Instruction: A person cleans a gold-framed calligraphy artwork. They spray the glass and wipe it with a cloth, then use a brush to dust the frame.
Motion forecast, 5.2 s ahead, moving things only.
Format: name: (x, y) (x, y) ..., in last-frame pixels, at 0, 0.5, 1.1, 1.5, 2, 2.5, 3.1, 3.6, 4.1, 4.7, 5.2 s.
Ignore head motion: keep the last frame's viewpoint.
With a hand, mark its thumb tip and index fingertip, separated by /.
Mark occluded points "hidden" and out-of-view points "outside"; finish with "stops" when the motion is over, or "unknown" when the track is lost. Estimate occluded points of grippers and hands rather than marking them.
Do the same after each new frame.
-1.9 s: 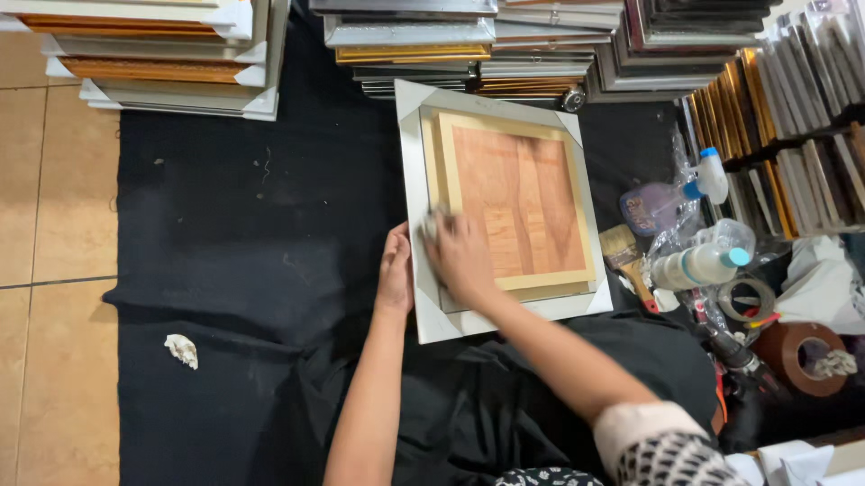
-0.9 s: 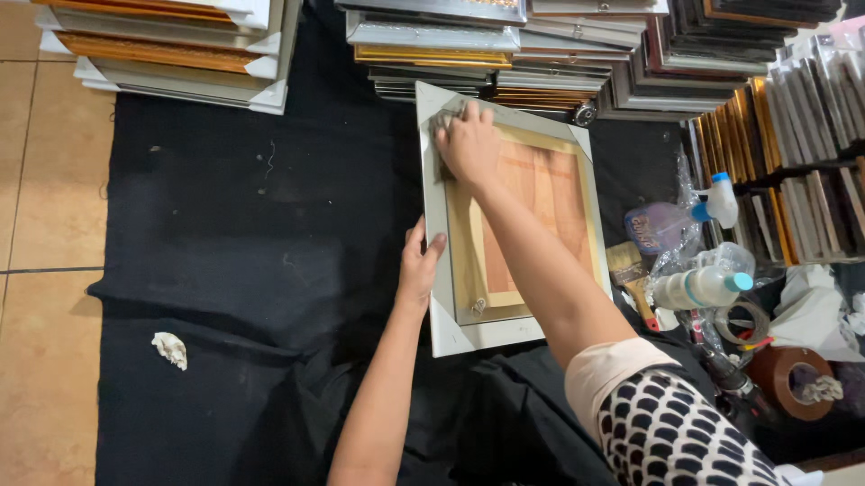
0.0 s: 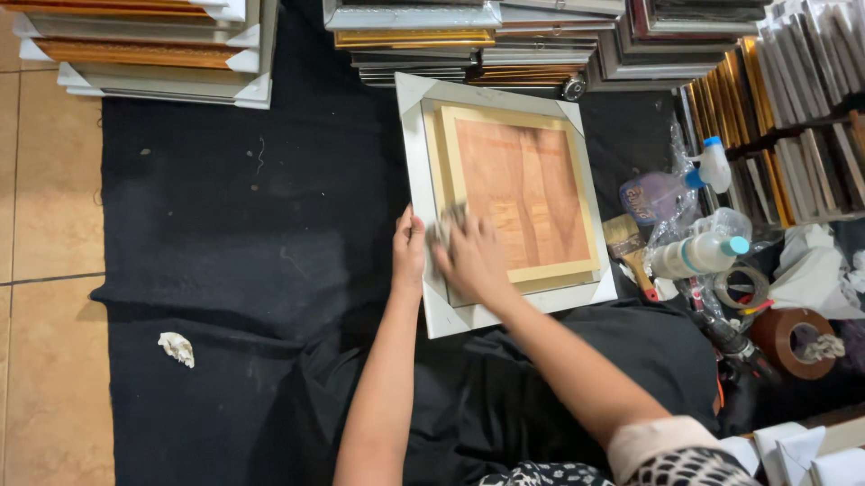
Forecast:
crumpled grey wiping cloth: (446, 229) (457, 223) (461, 254) (460, 268) (456, 268) (458, 275) (448, 270) (486, 236) (456, 296) (439, 267) (410, 121)
right hand: (436, 251)/(446, 221) (458, 240)/(460, 221) (464, 258)/(466, 239) (462, 276)/(462, 260) (457, 284)/(461, 274) (454, 312)/(440, 292) (443, 274)/(436, 233) (485, 246)/(499, 206) (458, 328)/(443, 299) (449, 266)/(446, 249) (416, 107)/(409, 96)

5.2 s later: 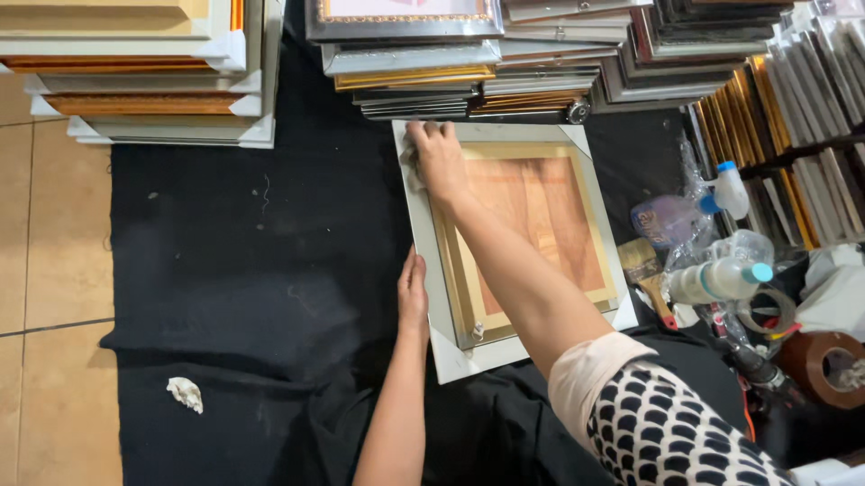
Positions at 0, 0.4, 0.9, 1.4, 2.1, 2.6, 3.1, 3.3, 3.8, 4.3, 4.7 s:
crumpled grey wiping cloth: (412, 155) (427, 269) (402, 121) (406, 125) (413, 177) (446, 315) (443, 352) (497, 360) (536, 339) (549, 331) (561, 335)
left hand: (419, 259)/(416, 245) (386, 258)/(420, 228) (442, 261)/(420, 234) (439, 262)/(419, 236) (388, 264)/(416, 235) (369, 278)/(422, 236) (410, 266)/(423, 240) (399, 269)/(422, 241) (429, 267)/(425, 247) (426, 265)/(420, 245) (420, 266)/(414, 249)
right hand: (417, 141)/(410, 131) (435, 287)/(417, 264) (403, 142)/(388, 130) (391, 134)/(388, 127) (410, 195)/(406, 169) (442, 349)/(431, 322) (455, 382)/(432, 375) (502, 378)/(491, 378) (537, 366)/(520, 362) (540, 348)/(524, 345) (572, 346)/(552, 343)

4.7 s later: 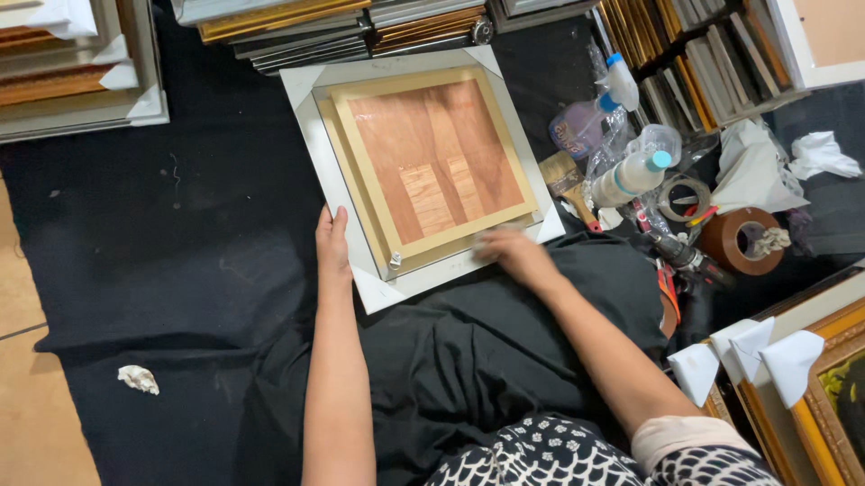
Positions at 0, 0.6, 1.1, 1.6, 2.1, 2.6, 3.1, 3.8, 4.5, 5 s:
crumpled grey wiping cloth: (487, 247) (524, 229) (559, 212) (529, 231) (507, 240) (543, 221) (422, 266) (517, 240) (529, 226) (447, 186)
left hand: (341, 205)/(335, 190) (344, 204)/(340, 192) (344, 202)/(348, 202) (344, 204)/(349, 206) (341, 194)/(353, 198) (334, 196)/(348, 194) (335, 193)/(354, 197) (338, 199)/(353, 199) (337, 201)/(349, 201) (339, 209)/(348, 208)
right hand: (498, 255)/(479, 256) (531, 239)/(515, 233) (565, 216)/(551, 215) (540, 233)/(522, 230) (473, 260)/(476, 245) (527, 238)/(530, 224) (421, 301)/(406, 289) (480, 251)/(471, 245) (531, 225)/(524, 206) (436, 214)/(429, 194)

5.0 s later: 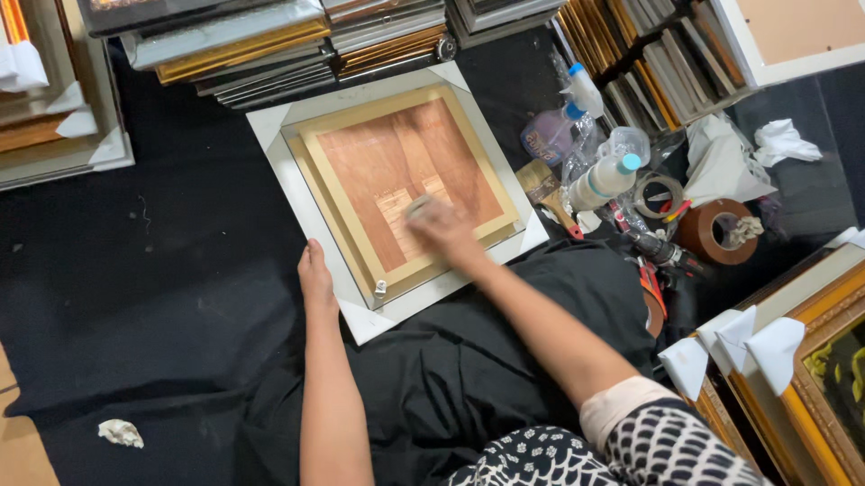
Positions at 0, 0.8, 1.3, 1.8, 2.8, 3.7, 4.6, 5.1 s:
picture frame with plywood back and white corners: (409, 180) (414, 184) (409, 182) (406, 179) (407, 174) (402, 177) (401, 182) (392, 189)
crumpled grey wiping cloth: (418, 208) (329, 125) (443, 91) (540, 205) (526, 222) (524, 222) (525, 204) (529, 222)
left hand: (311, 240)/(321, 237) (313, 240)/(318, 238) (310, 236)/(314, 235) (307, 235)/(322, 238) (318, 235)/(326, 229) (308, 242)/(313, 238) (321, 248)/(303, 249) (298, 244)/(286, 250)
right hand: (410, 236)/(400, 218) (326, 149)/(315, 138) (438, 111)/(433, 91) (542, 220)/(533, 218) (529, 225)/(519, 227) (532, 227)/(527, 227) (523, 194)/(532, 185) (511, 200)/(511, 194)

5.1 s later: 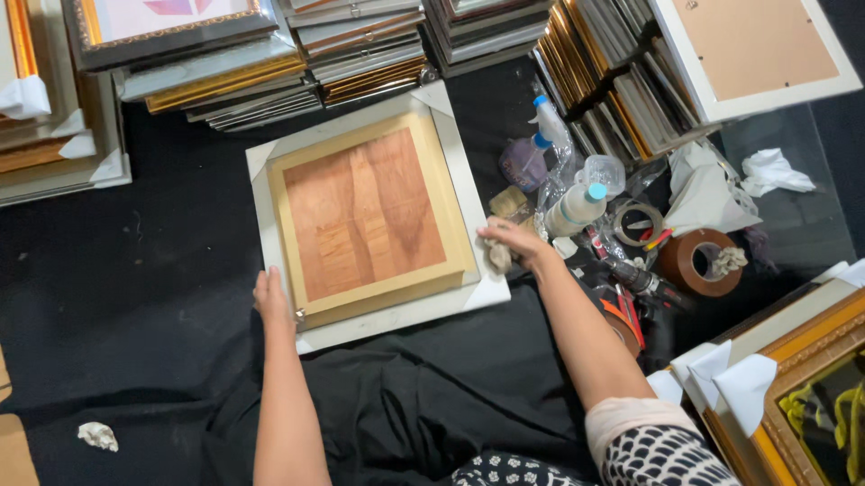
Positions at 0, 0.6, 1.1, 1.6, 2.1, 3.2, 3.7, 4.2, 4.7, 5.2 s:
picture frame with plywood back and white corners: (364, 216) (380, 234) (405, 237) (389, 207) (378, 195) (360, 180) (363, 181) (367, 186) stops
crumpled grey wiping cloth: (497, 252) (501, 349) (449, 398) (408, 367) (377, 353) (270, 283) (274, 281) (278, 292) (358, 271) (488, 222)
left hand: (271, 266)/(263, 270) (285, 225)/(283, 224) (323, 179)/(319, 173) (322, 135)/(308, 129) (312, 146)/(293, 128) (266, 260)/(263, 247) (267, 257)/(263, 244) (280, 270)/(271, 258) stops
right hand: (477, 231)/(482, 223) (468, 309)/(476, 321) (439, 362)/(456, 384) (399, 325)/(413, 355) (372, 309)/(382, 336) (284, 305)/(263, 303) (297, 308)/(277, 297) (273, 320)/(280, 297) (353, 281)/(346, 272) (484, 226)/(482, 219)

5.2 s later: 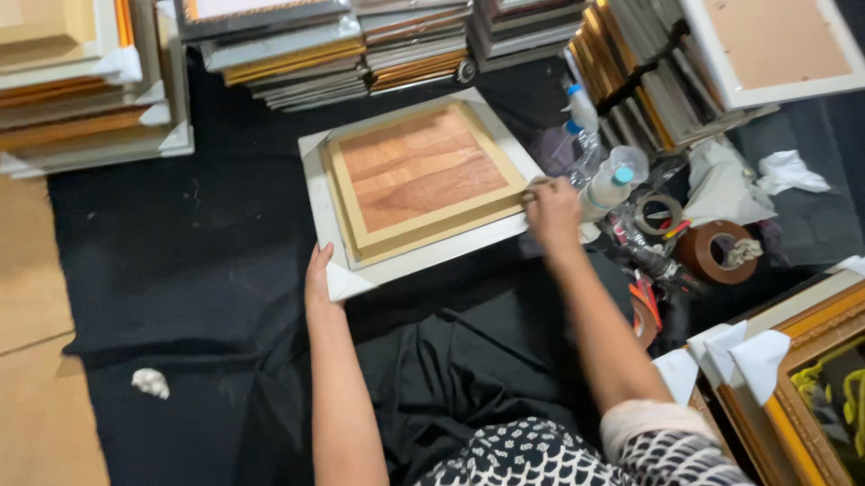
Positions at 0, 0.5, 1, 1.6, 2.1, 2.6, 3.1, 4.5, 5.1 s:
picture frame with plywood back and white corners: (419, 167) (422, 169) (422, 171) (421, 168) (421, 173) (420, 171) (421, 172) (404, 183) (429, 175)
crumpled grey wiping cloth: (537, 196) (549, 192) (559, 202) (509, 206) (356, 273) (429, 244) (444, 203) hidden hidden
left hand: (334, 238)/(324, 228) (336, 242)/(325, 230) (336, 244)/(325, 229) (339, 246)/(328, 235) (338, 246)/(330, 237) (335, 244)/(324, 233) (338, 248)/(326, 235) (317, 255)/(312, 248) (324, 198)/(321, 200)
right hand: (532, 200)/(531, 193) (545, 202)/(542, 199) (564, 201)/(555, 193) (499, 225)/(500, 219) (381, 303)/(355, 286) (437, 256)/(426, 252) (444, 221)/(439, 219) (498, 193)/(503, 198) (518, 221)/(518, 227)

